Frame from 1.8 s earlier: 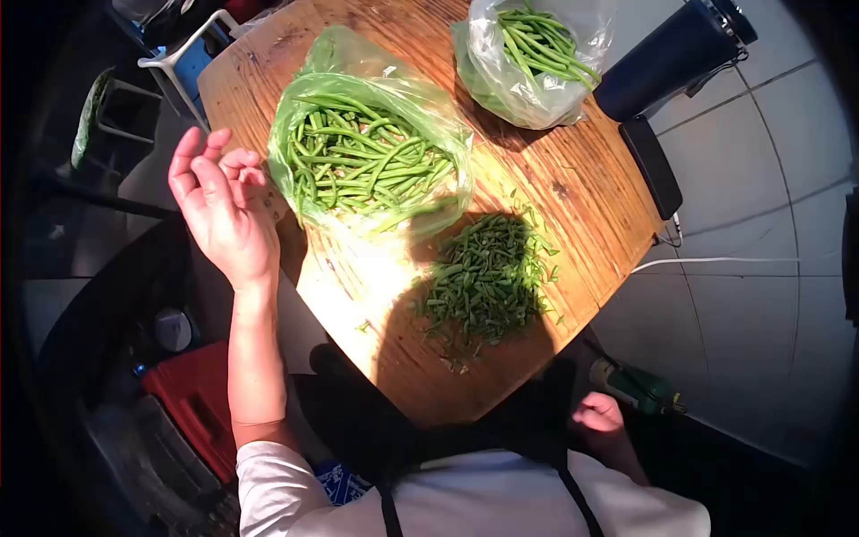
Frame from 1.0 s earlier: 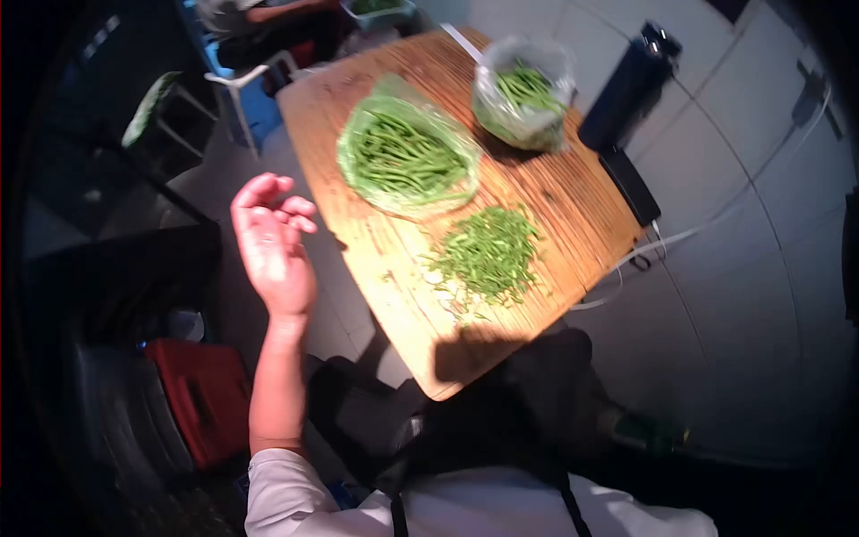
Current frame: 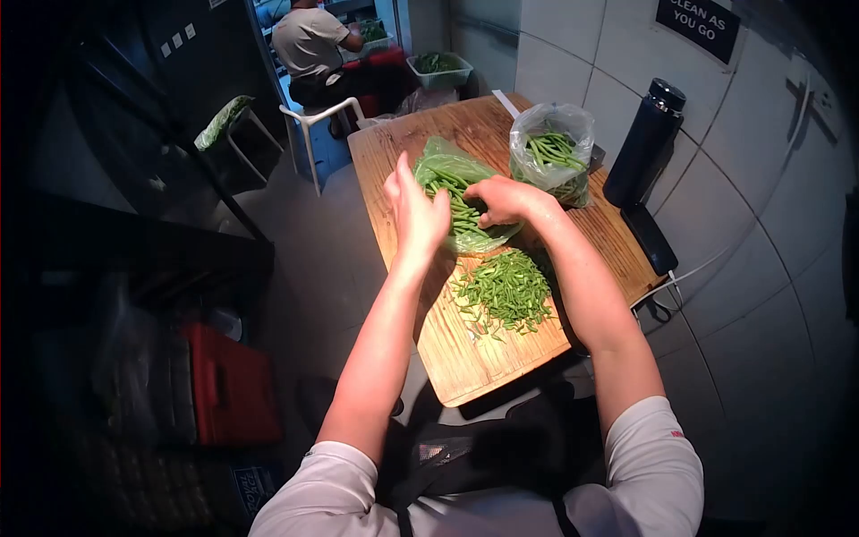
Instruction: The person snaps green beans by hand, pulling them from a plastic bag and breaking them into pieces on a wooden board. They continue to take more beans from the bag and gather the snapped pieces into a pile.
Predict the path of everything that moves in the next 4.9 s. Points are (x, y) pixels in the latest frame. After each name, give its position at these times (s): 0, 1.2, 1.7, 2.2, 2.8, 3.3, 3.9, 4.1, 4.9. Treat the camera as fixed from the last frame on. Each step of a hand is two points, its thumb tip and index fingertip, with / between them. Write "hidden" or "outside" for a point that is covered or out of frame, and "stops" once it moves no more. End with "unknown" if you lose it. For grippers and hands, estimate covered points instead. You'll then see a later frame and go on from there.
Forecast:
small bunch of green beans: hidden (464, 176) (450, 182) (454, 183) (471, 210) (439, 225) (462, 302) (445, 321) (459, 341)
left hand: (438, 192)/(405, 154) (462, 193)/(465, 188) (431, 159)/(432, 150) (452, 162)/(453, 154) (481, 201)/(486, 204) (423, 184)/(438, 182) (466, 291)/(479, 289) (462, 323)/(471, 324) (473, 348)/(483, 345)
right hand: (484, 222)/(468, 199) (486, 179)/(485, 165) (472, 199)/(469, 172) (489, 195)/(476, 188) (492, 193)/(482, 177) (482, 274)/(485, 268) (471, 344)/(475, 341) (496, 346)/(498, 325) (489, 359)/(482, 343)

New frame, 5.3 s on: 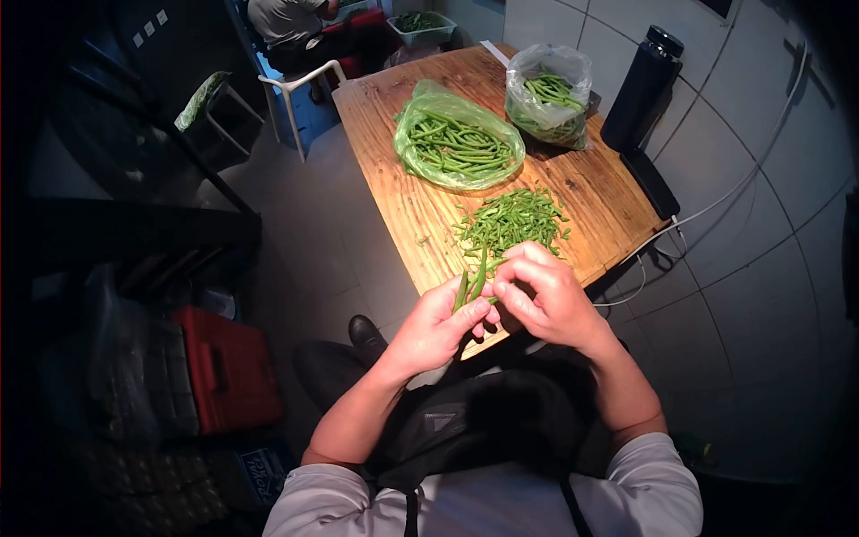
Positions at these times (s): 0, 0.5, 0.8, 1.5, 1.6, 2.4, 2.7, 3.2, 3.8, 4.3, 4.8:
small bunch of green beans: (471, 287) (466, 286) (463, 284) (445, 272) (447, 270) (447, 272) (468, 280) (478, 290) (476, 295) stops
left hand: (487, 301)/(496, 295) (480, 297)/(489, 293) (470, 292)/(480, 305) (456, 276)/(465, 284) (455, 271)/(466, 279) (458, 275)/(471, 283) (469, 286)/(479, 287) (477, 298)/(492, 305) (477, 298)/(491, 308) (480, 302)/(492, 309) (489, 310)/(499, 315)
right hand: (501, 292)/(501, 282) (502, 278)/(503, 270) (515, 283)/(507, 266) (529, 229)/(528, 212) (519, 247)/(516, 222) (518, 233)/(522, 213) (503, 260)/(495, 241) (505, 262)/(499, 266) (515, 277)/(495, 261) (518, 230)/(517, 218) (488, 291)/(487, 280)

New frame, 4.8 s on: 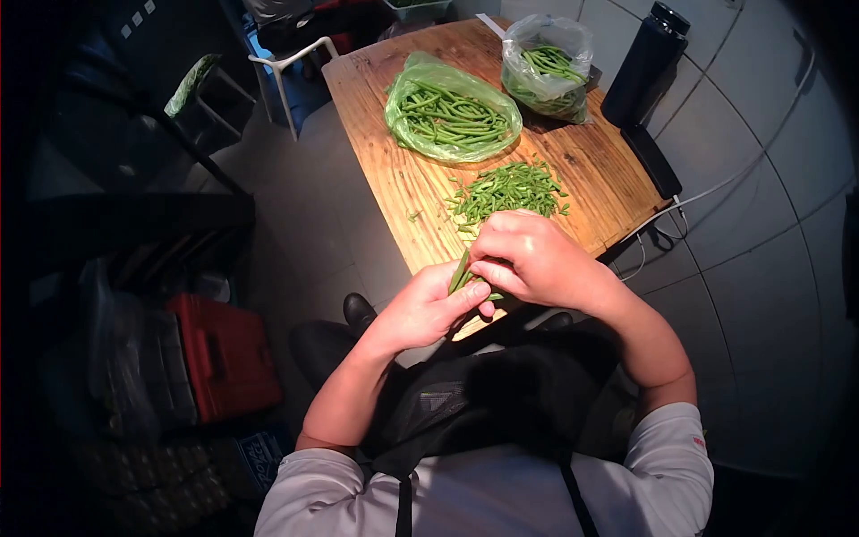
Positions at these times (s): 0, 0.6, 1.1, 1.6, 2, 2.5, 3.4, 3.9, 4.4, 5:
small bunch of green beans: (470, 279) (480, 292) (477, 295) (475, 286) (457, 267) (463, 283) (461, 217) (458, 231) (455, 245) (462, 248)
left hand: (484, 289)/(494, 294) (481, 289)/(495, 302) (478, 289)/(492, 306) (475, 288)/(494, 295) (464, 264)/(485, 269) (483, 292)/(474, 238) (477, 229)/(490, 203) (462, 242)/(483, 254) (458, 254)/(474, 269) (469, 256)/(482, 267)
right hand: (483, 269)/(481, 257) (490, 261)/(488, 268) (491, 261)/(478, 240) (493, 218)/(491, 215) (508, 221)/(504, 170) (474, 287)/(466, 268) (488, 245)/(480, 234) (513, 244)/(496, 210) (508, 223)/(505, 217) (495, 250)/(490, 233)

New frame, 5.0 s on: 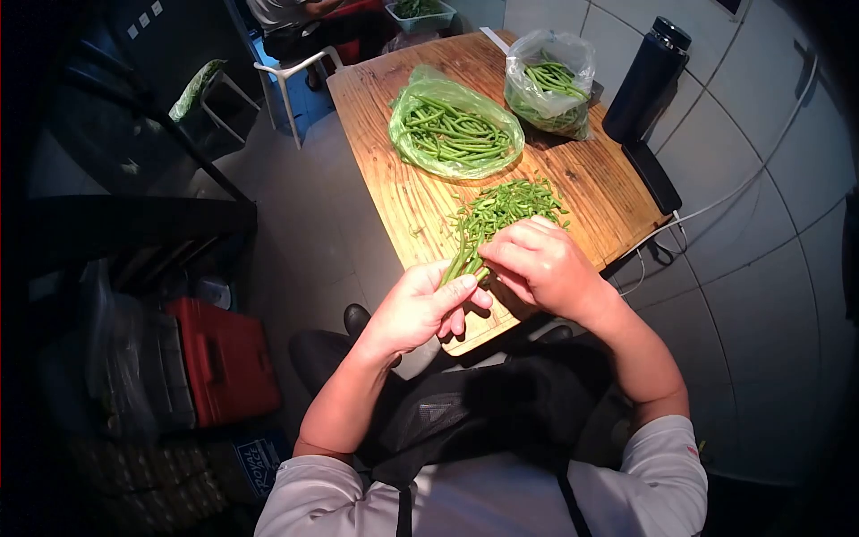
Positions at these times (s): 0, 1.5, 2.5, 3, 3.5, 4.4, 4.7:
small bunch of green beans: (464, 266) (467, 280) (468, 290) (470, 289) (471, 286) (469, 282) (473, 290)
left hand: (471, 274)/(483, 285) (464, 287)/(480, 297) (457, 288)/(480, 303) (459, 283)/(478, 301) (467, 283)/(474, 306) (466, 279)/(473, 301) (466, 283)/(464, 311)
right hand: (496, 268)/(492, 252) (490, 259)/(479, 261) (489, 274)/(481, 262) (491, 260)/(491, 253) (503, 255)/(481, 233) (519, 225)/(504, 205) (489, 274)/(463, 257)

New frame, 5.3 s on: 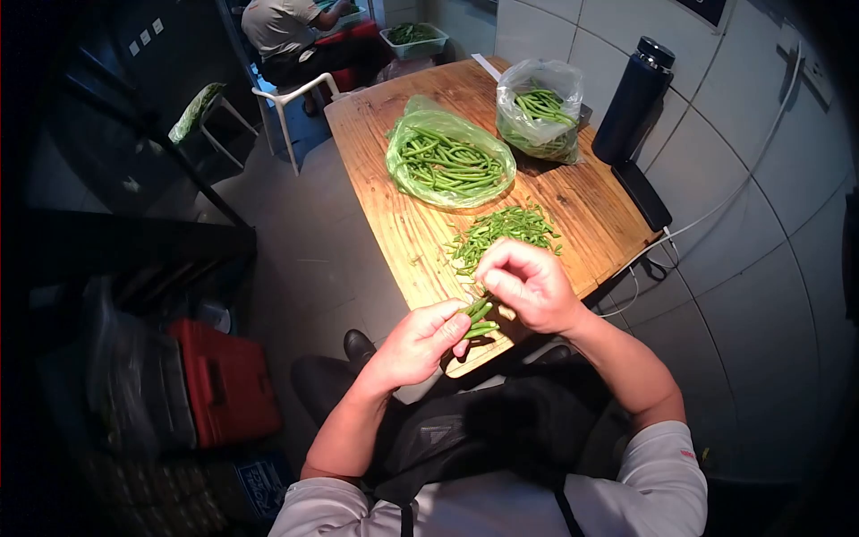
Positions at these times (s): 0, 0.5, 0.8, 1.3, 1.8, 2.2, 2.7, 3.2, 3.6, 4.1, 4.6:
small bunch of green beans: (478, 317) (458, 273) (466, 296) (486, 243) (565, 115) (589, 70) (587, 74) (540, 87) stops
single green bean: hidden hidden hidden hidden hidden (547, 95) (534, 80) (511, 111) (511, 106) (505, 116) (475, 105)
left hand: (466, 314)/(471, 335) (457, 279)/(466, 253) (475, 305)/(432, 237) (464, 290)/(455, 243) (447, 254)/(443, 228) (550, 94)/(551, 80) (521, 56)/(520, 54) (501, 98)/(500, 90) (508, 110)/(510, 109) (501, 111)/(496, 107) (451, 85)/(455, 84)
right hand: (487, 278)/(479, 280) (498, 266)/(493, 217) (477, 299)/(466, 286) (514, 232)/(510, 223) (595, 121)/(595, 115) (605, 78)/(606, 76) (598, 82)/(604, 77) (541, 98)/(542, 85) (532, 107)/(523, 89) (513, 116)/(513, 107) (521, 181)/(519, 172)

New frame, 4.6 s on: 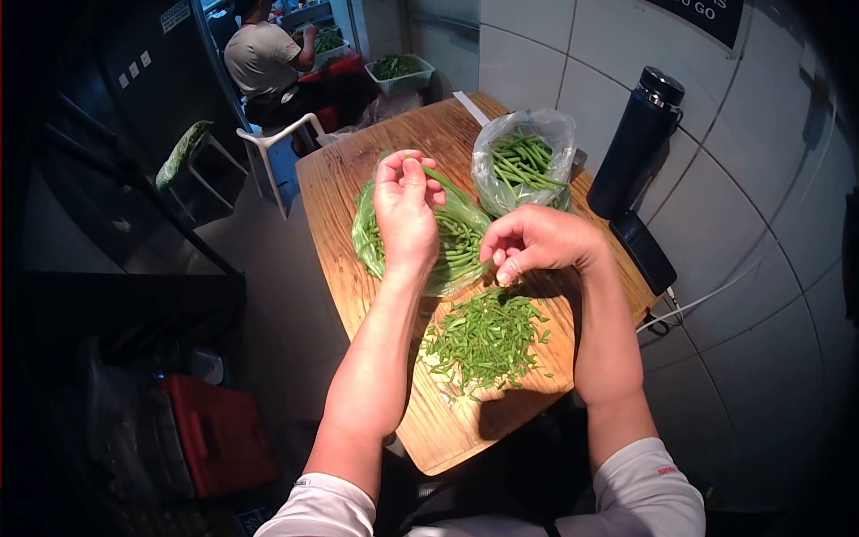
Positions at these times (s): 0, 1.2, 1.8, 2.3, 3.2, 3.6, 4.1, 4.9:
bunch of long green beans: hidden hidden (427, 241) (437, 232) (484, 167) (497, 250) (428, 281) (440, 300)
left hand: (410, 158)/(416, 153) (394, 194)/(381, 181) (387, 238)/(353, 222) (400, 241)/(379, 223) (396, 241)/(374, 224) (344, 264)/(439, 244) (363, 227)/(395, 231) (406, 254)/(423, 247)
right hand: (498, 274)/(497, 262) (445, 244)/(437, 231) (452, 273)/(438, 242) (453, 244)/(447, 220) (474, 173)/(462, 161) (495, 244)/(469, 238) (450, 296)/(446, 312) (449, 295)/(456, 288)

